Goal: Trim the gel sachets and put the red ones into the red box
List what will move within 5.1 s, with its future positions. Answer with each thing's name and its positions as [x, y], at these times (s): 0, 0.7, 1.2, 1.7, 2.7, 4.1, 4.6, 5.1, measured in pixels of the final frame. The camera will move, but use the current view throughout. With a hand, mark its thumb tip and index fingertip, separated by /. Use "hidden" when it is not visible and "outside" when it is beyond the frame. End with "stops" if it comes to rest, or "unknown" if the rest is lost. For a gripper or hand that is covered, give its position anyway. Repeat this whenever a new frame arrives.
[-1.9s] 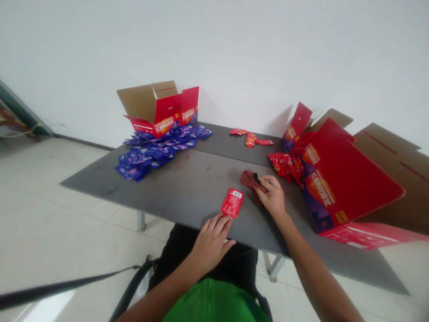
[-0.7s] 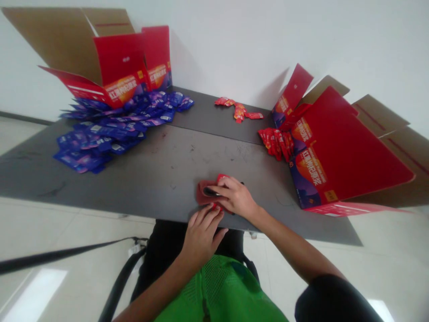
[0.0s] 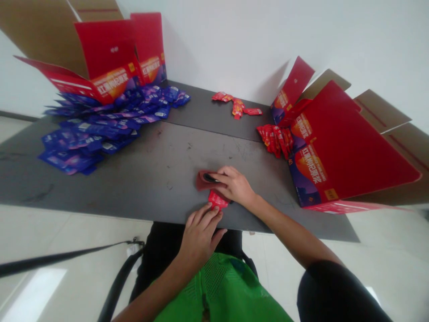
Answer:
folded brown cloth with black strip: [207, 180] [205, 189] [237, 149] [242, 150] [209, 180] [204, 181] [203, 185] [210, 167]
red gel sachet: [219, 196] [216, 195] [223, 189] [224, 185] [215, 194] [212, 196] [211, 199] [217, 191]
left hand: [223, 228]/[223, 214] [223, 228]/[223, 214] [231, 208]/[223, 191] [220, 193]/[221, 178] [217, 229]/[219, 214] stops
right hand: [213, 186]/[207, 178] [215, 191]/[207, 183] [241, 154]/[239, 144] [245, 153]/[243, 145] [216, 184]/[213, 173] [214, 186]/[209, 174] [214, 190]/[207, 179] [217, 178]/[212, 166]

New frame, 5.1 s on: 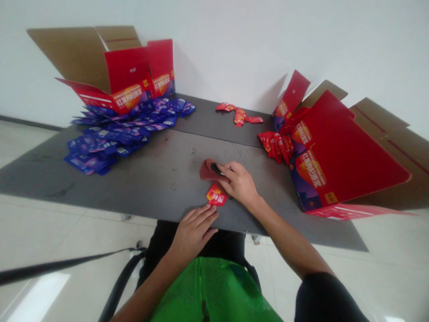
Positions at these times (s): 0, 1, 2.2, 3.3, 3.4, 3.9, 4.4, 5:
folded brown cloth with black strip: [211, 170] [237, 164] [233, 160] [233, 163] [232, 162] [233, 163] [233, 167] [248, 162]
red gel sachet: [218, 192] [224, 188] [282, 137] [279, 138] [278, 138] [279, 138] hidden hidden
red gel sachet: [239, 117] [239, 117] [239, 117] [239, 117] [239, 117] [239, 117] [240, 117] [230, 132]
left hand: [216, 229]/[219, 215] [228, 198]/[220, 182] [284, 135]/[281, 129] [285, 155]/[282, 148] [284, 154]/[282, 148] [282, 145]/[280, 141] [248, 127]/[245, 121] [235, 143]/[238, 139]
right hand: [217, 180]/[213, 169] [240, 164]/[238, 156] [241, 166]/[238, 161] [235, 168]/[233, 159] [235, 168]/[233, 159] [236, 167]/[232, 157] [232, 165]/[230, 159] [249, 159]/[246, 153]

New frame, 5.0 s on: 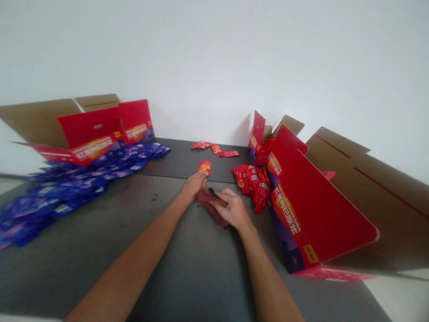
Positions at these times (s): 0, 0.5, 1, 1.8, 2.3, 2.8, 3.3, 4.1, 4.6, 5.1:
folded brown cloth with black strip: [212, 206] [220, 200] [206, 206] [145, 277] [146, 270] [148, 267] [148, 267] [176, 216] [191, 206] [205, 203]
red gel sachet: [204, 169] [200, 221] [182, 255] [185, 248] [182, 253] [181, 252] [184, 251] [185, 254] [183, 256] [188, 251]
left hand: [206, 181]/[210, 176] [197, 256]/[199, 239] outside/[178, 292] outside/[180, 297] outside/[180, 298] outside/[179, 299] outside/[180, 298] outside/[180, 296] outside/[178, 294] [193, 277]/[184, 243]
right hand: [213, 201]/[209, 194] [220, 199]/[221, 189] [207, 208]/[207, 196] [161, 273]/[151, 260] [165, 261]/[156, 249] [165, 262]/[156, 249] [162, 265]/[153, 252] [179, 228]/[175, 215] [193, 210]/[191, 199] [207, 205]/[206, 194]

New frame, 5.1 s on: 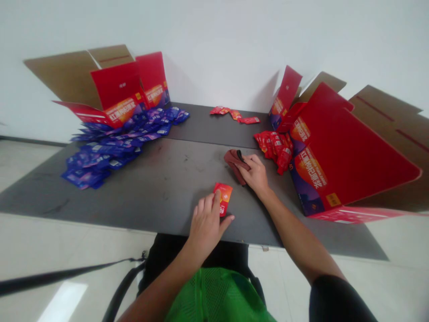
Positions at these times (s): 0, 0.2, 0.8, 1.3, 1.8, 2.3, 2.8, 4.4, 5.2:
folded brown cloth with black strip: [236, 163] [237, 162] [237, 163] [208, 179] [206, 179] [209, 171] [222, 167] [229, 163] [225, 163]
red gel sachet: [223, 199] [222, 196] [215, 199] [214, 199] [213, 199] [214, 196] [213, 199] [282, 141] hidden
left hand: [231, 214]/[221, 191] [225, 208]/[222, 190] [217, 236]/[219, 215] [215, 240]/[218, 224] [215, 240]/[218, 225] [215, 239]/[219, 226] [216, 231]/[218, 217] [290, 149]/[285, 141] [287, 163]/[286, 154]
right hand: [238, 164]/[236, 155] [239, 164]/[238, 154] [239, 163]/[238, 155] [214, 184]/[209, 176] [212, 186]/[206, 177] [214, 180]/[210, 171] [224, 167]/[222, 158] [229, 167]/[227, 160] [228, 169]/[226, 159]

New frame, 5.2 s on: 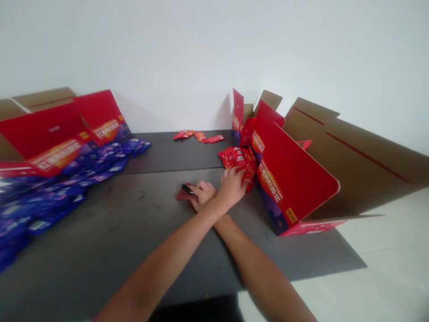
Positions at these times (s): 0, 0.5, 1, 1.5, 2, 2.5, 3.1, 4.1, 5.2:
folded brown cloth with black strip: [186, 192] [193, 198] [192, 196] [194, 198] [211, 206] [198, 202] [154, 232] [144, 256] [161, 214]
red gel sachet: [214, 139] [214, 139] [214, 139] [210, 141] [192, 173] [169, 227] [166, 251] [169, 241] [171, 241]
left hand: [247, 179]/[246, 170] [204, 151]/[204, 149] [209, 146]/[208, 138] [211, 152]/[210, 148] [195, 190]/[197, 186] [171, 269]/[174, 251] [176, 321]/[170, 275] [171, 304]/[170, 278] [172, 306]/[170, 277]
right hand: [191, 198]/[187, 186] [192, 195]/[190, 187] [194, 198]/[190, 184] [199, 198]/[192, 192] [207, 205]/[209, 204] [196, 203]/[194, 196] [163, 232]/[156, 222] [153, 252]/[148, 242] [161, 223]/[160, 212]

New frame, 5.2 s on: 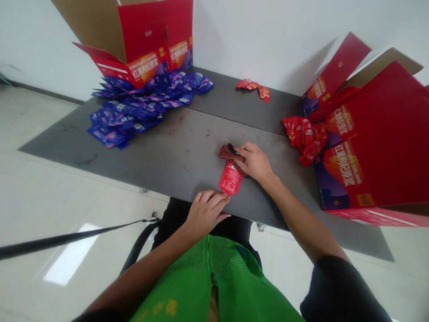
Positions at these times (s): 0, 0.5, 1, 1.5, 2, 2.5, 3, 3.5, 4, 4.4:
folded brown cloth with black strip: [231, 155] [230, 153] [228, 153] [223, 162] [218, 180] [253, 145] [258, 147] [258, 146] [216, 178] [226, 164]
red gel sachet: [231, 178] [232, 177] [231, 178] [230, 181] [231, 173] [235, 176] [240, 169] [239, 181] [227, 191] [232, 184]
left hand: [229, 216]/[229, 200] [228, 216]/[229, 200] [228, 215]/[229, 200] [226, 215]/[229, 200] [227, 214]/[229, 201] [241, 195]/[238, 183] [234, 178]/[236, 163] [232, 205]/[238, 191] [227, 215]/[232, 202] [227, 215]/[231, 202]
right hand: [231, 161]/[229, 153] [231, 160]/[229, 151] [231, 158]/[228, 150] [227, 168]/[224, 158] [224, 182]/[220, 172] [257, 147]/[255, 139] [262, 147]/[259, 141] [261, 148]/[259, 139] [223, 177]/[220, 167] [231, 172]/[230, 159]

